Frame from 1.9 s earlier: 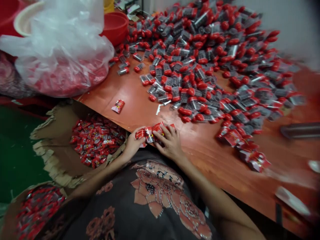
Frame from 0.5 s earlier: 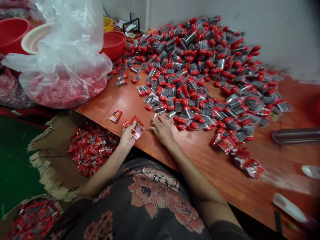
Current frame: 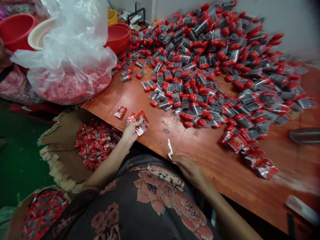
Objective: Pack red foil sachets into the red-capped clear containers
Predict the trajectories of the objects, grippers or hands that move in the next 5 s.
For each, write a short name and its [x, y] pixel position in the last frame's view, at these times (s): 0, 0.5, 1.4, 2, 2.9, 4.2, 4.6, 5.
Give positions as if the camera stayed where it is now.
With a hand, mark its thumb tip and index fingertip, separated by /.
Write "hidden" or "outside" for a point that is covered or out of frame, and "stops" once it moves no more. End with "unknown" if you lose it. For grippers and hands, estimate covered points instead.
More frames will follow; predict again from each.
bunch of red foil sachets: [138, 123] [154, 124] [155, 125] [160, 127] [166, 129] [164, 128] [163, 129] [165, 131]
red-capped clear container: hidden hidden [175, 123] [183, 137] [183, 137] [183, 137] [178, 138] [179, 139]
left hand: [144, 119]/[141, 117] [162, 120]/[158, 119] [159, 118]/[158, 118] [166, 121]/[165, 120] [176, 130]/[172, 127] [172, 129]/[168, 125] [174, 131]/[169, 128] [177, 133]/[171, 130]
right hand: [178, 162]/[171, 161] [202, 152]/[198, 150] [168, 130]/[167, 125] [188, 139]/[191, 137] [188, 139]/[190, 137] [186, 140]/[189, 138] [181, 140]/[184, 138] [181, 143]/[183, 137]

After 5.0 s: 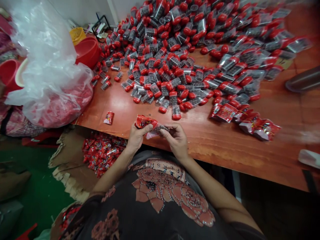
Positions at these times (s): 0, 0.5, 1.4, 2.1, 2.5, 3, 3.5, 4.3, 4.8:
single red foil sachet: hidden [151, 117] [153, 117] [153, 117] [154, 119] [152, 117] [157, 117] [154, 123] [152, 122]
left hand: [153, 123]/[150, 122] [158, 125]/[153, 120] [157, 121]/[153, 122] [154, 119]/[149, 118] [162, 125]/[156, 124] [161, 123]/[157, 124] [161, 123]/[157, 123] [147, 119]/[146, 124] [154, 125]/[150, 126]

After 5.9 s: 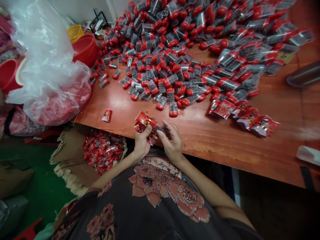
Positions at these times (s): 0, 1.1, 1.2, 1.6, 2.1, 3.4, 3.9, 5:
single red foil sachet: [146, 121] [147, 120] [147, 119] [143, 124] [143, 122] [145, 120] [147, 120] [151, 117]
left hand: [151, 124]/[151, 125] [153, 125]/[151, 126] [153, 125]/[151, 125] [151, 127]/[147, 121] [152, 124]/[146, 115] [154, 124]/[149, 114] [151, 120]/[150, 119] [153, 124]/[152, 124]
right hand: [160, 132]/[162, 119] [158, 132]/[160, 122] [158, 132]/[161, 122] [155, 135]/[156, 126] [155, 134]/[157, 126] [154, 134]/[155, 124] [156, 131]/[157, 123] [161, 127]/[160, 117]

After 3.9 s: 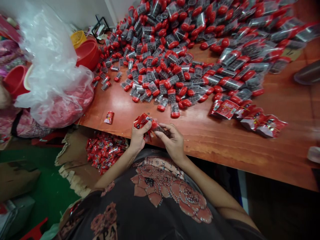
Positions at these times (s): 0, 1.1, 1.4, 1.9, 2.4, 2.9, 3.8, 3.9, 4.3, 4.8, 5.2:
bunch of red foil sachets: [140, 123] [142, 124] [142, 125] [141, 126] [138, 125] [141, 125] [132, 121] [132, 121] [131, 127] [137, 128] [136, 131]
single red foil sachet: [147, 121] [152, 118] [151, 118] [156, 115] [151, 116] [154, 116] [149, 121] stops
left hand: [152, 121]/[151, 121] [154, 125]/[153, 125] [156, 127]/[154, 126] [153, 126]/[149, 120] [152, 124]/[148, 118] [156, 126]/[149, 117] [144, 120]/[142, 123] [143, 120]/[142, 124] [139, 124]/[140, 126] [152, 131]/[147, 130] [145, 126]/[147, 130]

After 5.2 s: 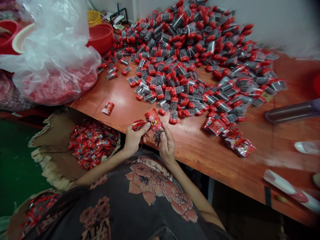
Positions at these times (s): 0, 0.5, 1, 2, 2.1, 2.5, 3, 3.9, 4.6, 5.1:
bunch of red foil sachets: [139, 126] [139, 129] [139, 125] [143, 120] [143, 120] [141, 121] [144, 121] [137, 115] [145, 126] [144, 122]
left hand: [150, 123]/[149, 128] [150, 126]/[148, 129] [154, 129]/[148, 130] [158, 126]/[152, 123] [157, 124]/[151, 126] [155, 123]/[150, 125] [155, 124]/[151, 124] [147, 116]/[144, 115] [156, 127]/[150, 132] [155, 120]/[151, 126]
right hand: [162, 134]/[160, 122] [162, 137]/[161, 124] [157, 136]/[158, 126] [157, 135]/[160, 124] [156, 135]/[158, 123] [155, 136]/[157, 121] [158, 134]/[160, 122] [159, 137]/[158, 126] [155, 139]/[158, 131] [155, 136]/[158, 123]

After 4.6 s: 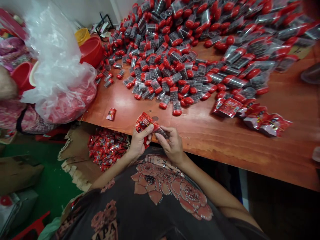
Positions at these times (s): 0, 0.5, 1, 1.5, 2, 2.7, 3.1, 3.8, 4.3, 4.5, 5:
bunch of red foil sachets: [142, 126] [141, 122] [142, 119] [146, 123] [149, 126] [149, 122] [151, 128] [147, 121] [143, 120] [144, 119] [146, 120]
red-capped clear container: [159, 131] [159, 128] [156, 125] [160, 123] [160, 121] [161, 123] [190, 124] [186, 123] stops
single red foil sachet: [146, 121] [146, 115] [147, 114] [152, 114] [156, 115] [158, 120] [190, 123] [186, 123] stops
red-capped clear container: [177, 108] [177, 108] [177, 108] [177, 108] [177, 108] [177, 108] [177, 108] [177, 108] [169, 115] [160, 117] [161, 117]
left hand: [153, 125]/[150, 131] [151, 118]/[149, 124] [152, 115]/[151, 122] [158, 121]/[155, 126] [160, 124]/[158, 128] [160, 122]/[157, 126] [155, 126]/[155, 119] [151, 119]/[152, 117] [148, 117]/[149, 114] [151, 117]/[151, 116] [152, 119]/[149, 118]
right hand: [157, 136]/[159, 128] [155, 133]/[156, 120] [157, 132]/[158, 121] [158, 130]/[164, 116] [162, 127]/[166, 118] [163, 128]/[166, 123] [196, 128]/[201, 123] [156, 124]/[157, 122] [168, 114]/[164, 112] [154, 120]/[153, 117] [159, 119]/[156, 111]

